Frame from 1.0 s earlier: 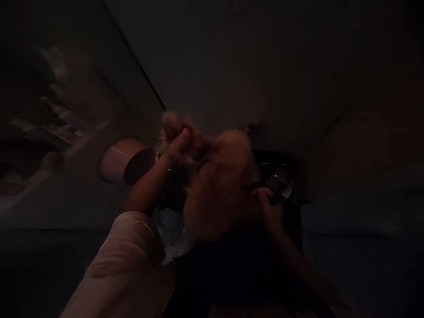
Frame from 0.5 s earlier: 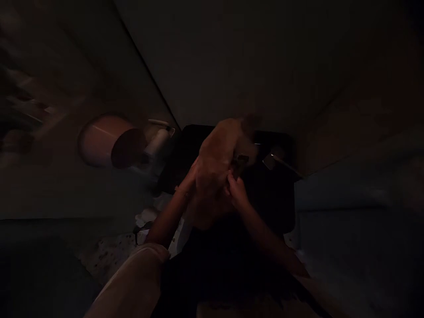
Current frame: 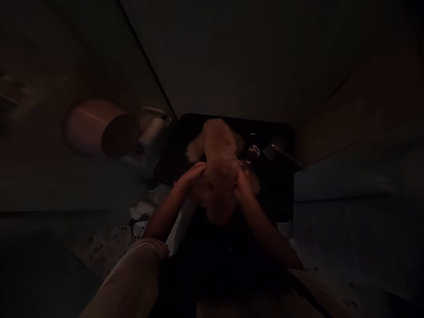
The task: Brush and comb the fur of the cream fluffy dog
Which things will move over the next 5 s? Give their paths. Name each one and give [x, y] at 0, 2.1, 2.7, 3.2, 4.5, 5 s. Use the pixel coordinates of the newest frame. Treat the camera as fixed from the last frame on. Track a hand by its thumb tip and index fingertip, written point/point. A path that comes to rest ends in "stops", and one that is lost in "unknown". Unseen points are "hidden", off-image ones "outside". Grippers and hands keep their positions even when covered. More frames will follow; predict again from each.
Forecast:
cream fluffy dog: [220, 161] [242, 163] [264, 157] [278, 153] [284, 153] [284, 156]
metal grooming comb: [254, 151] hidden hidden hidden [277, 215] [291, 241]
left hand: [210, 167]/[211, 170] [236, 188]/[232, 164] [253, 165]/[243, 171] [270, 175]/[260, 179] [277, 177]/[269, 182] [281, 178]/[268, 184]

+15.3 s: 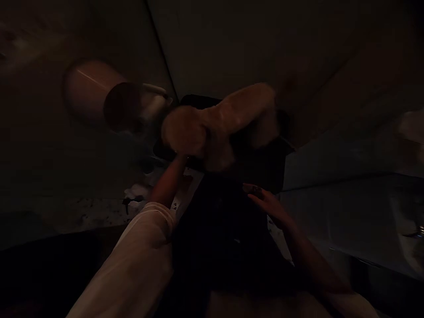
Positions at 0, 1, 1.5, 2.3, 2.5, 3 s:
metal grooming comb: [256, 192] [299, 177] [301, 186] [306, 192] [345, 217] outside
right hand: [248, 195]/[243, 185] [292, 173]/[281, 179] [283, 179]/[282, 186] [289, 191]/[289, 195] [314, 206]/[317, 219] [341, 237]/[363, 244]

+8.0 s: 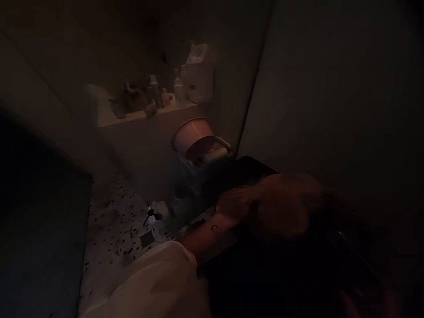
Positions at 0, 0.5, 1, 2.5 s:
cream fluffy dog: hidden [281, 211] [268, 198] [262, 178]

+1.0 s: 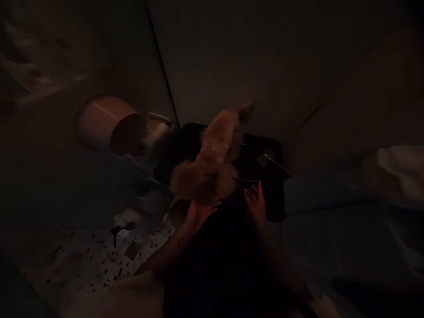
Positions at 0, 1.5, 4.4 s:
cream fluffy dog: [213, 159] [200, 143] [213, 165]
metal grooming comb: [250, 184] [252, 183] [249, 171]
left hand: [197, 195]/[212, 193] [188, 181]/[196, 177] [207, 175]/[211, 167]
right hand: [244, 193]/[260, 182] [246, 197]/[257, 184] [217, 174]/[216, 164]

